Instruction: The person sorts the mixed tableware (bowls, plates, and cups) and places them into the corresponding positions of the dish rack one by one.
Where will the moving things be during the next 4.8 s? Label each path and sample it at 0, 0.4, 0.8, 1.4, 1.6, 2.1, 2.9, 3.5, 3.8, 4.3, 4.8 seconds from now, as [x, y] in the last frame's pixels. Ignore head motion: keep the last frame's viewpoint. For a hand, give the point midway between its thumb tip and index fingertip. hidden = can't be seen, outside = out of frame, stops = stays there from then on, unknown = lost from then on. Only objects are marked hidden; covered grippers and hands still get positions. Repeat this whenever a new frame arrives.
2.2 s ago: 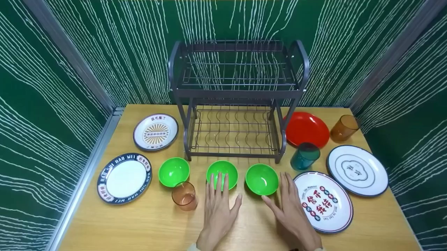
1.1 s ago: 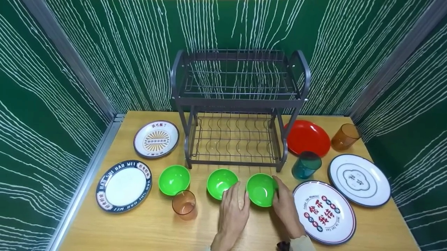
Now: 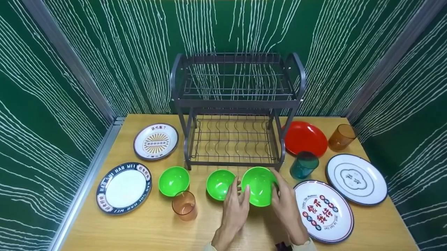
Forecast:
green plastic bowl: [259, 186] [257, 186] [258, 185] [256, 176] [253, 170] [235, 147] [220, 129] [213, 120] [212, 117] [208, 113] [207, 111]
left hand: [252, 179] [252, 180] [254, 179] [255, 170] [253, 164] [241, 142] [230, 124] [223, 115] [222, 112] stops
right hand: [281, 175] [277, 175] [277, 173] [273, 166] [271, 164] [272, 164] [290, 143] [288, 131] [287, 131] [288, 129] [293, 130]

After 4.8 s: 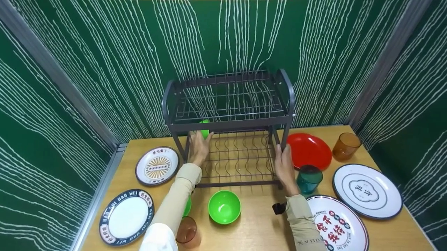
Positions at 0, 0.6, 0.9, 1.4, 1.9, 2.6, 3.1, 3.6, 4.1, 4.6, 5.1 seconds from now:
green plastic bowl: [204, 132] [203, 134] [202, 135] [202, 136] [202, 135] [203, 139] [202, 140] [199, 139] [196, 142] stops
left hand: [217, 130] [213, 131] [212, 132] [210, 132] [211, 132] [207, 134] [208, 132] [213, 133] [218, 138] [226, 148] [232, 157]
right hand: [291, 144] [291, 144] [290, 143] [287, 144] [287, 144] [289, 144] [286, 146] [285, 154] [273, 169] [257, 181] [246, 194]

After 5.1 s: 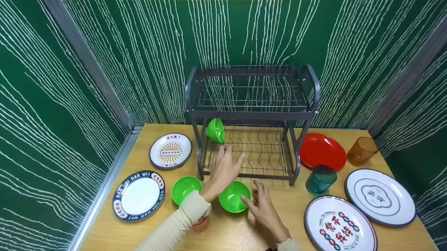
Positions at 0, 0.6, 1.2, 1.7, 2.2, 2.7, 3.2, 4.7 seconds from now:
green plastic bowl: [235, 197] [237, 198] [245, 199] [252, 193] [255, 189] [254, 188] [251, 177] [232, 132]
left hand: [248, 148] [253, 157] [250, 163] [251, 170] [255, 175] [259, 174] [256, 165] [241, 126]
right hand: [257, 186] [255, 192] [263, 192] [270, 187] [273, 184] [273, 182] [270, 180] [273, 201]

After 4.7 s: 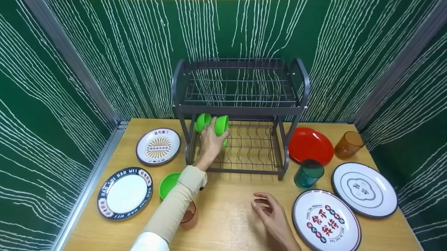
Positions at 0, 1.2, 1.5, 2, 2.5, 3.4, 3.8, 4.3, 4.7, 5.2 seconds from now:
right hand: [262, 196] [280, 201] [285, 202] [286, 201] [287, 202] [297, 199] [311, 189] [325, 177] [327, 170] [322, 165]

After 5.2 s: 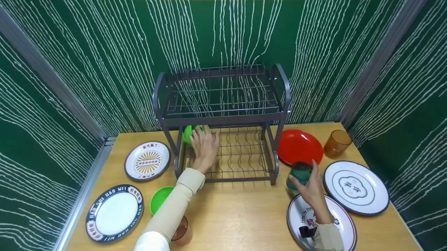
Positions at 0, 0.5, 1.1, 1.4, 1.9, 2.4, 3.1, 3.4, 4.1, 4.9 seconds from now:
translucent teal cup: [300, 177] [301, 178] [304, 184] [303, 189] [296, 196] [289, 199] [273, 202] [271, 202] [266, 203] [254, 197]
left hand: [221, 127] [223, 132] [233, 145] [239, 152] [246, 164] [255, 180] [280, 202] [280, 201] [275, 201] [265, 186]
right hand: [311, 167] [310, 168] [315, 173] [313, 178] [304, 185] [296, 189] [280, 194] [277, 193] [282, 188] [274, 197]

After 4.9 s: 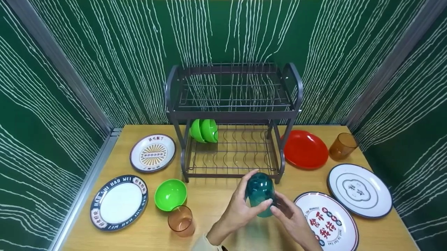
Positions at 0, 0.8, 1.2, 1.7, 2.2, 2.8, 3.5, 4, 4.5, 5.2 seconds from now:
translucent teal cup: [261, 193] [248, 169] [239, 153] [234, 142] [232, 138] [246, 143] [257, 147] [262, 150] stops
left hand: [272, 183] [260, 160] [248, 146] [245, 135] [244, 132] [258, 139] [268, 144] [273, 146] [273, 146] [264, 151]
right hand: [280, 195] [286, 185] [295, 183] [315, 182] [330, 184] [346, 182] [360, 168] [362, 157] [364, 155] [364, 146]

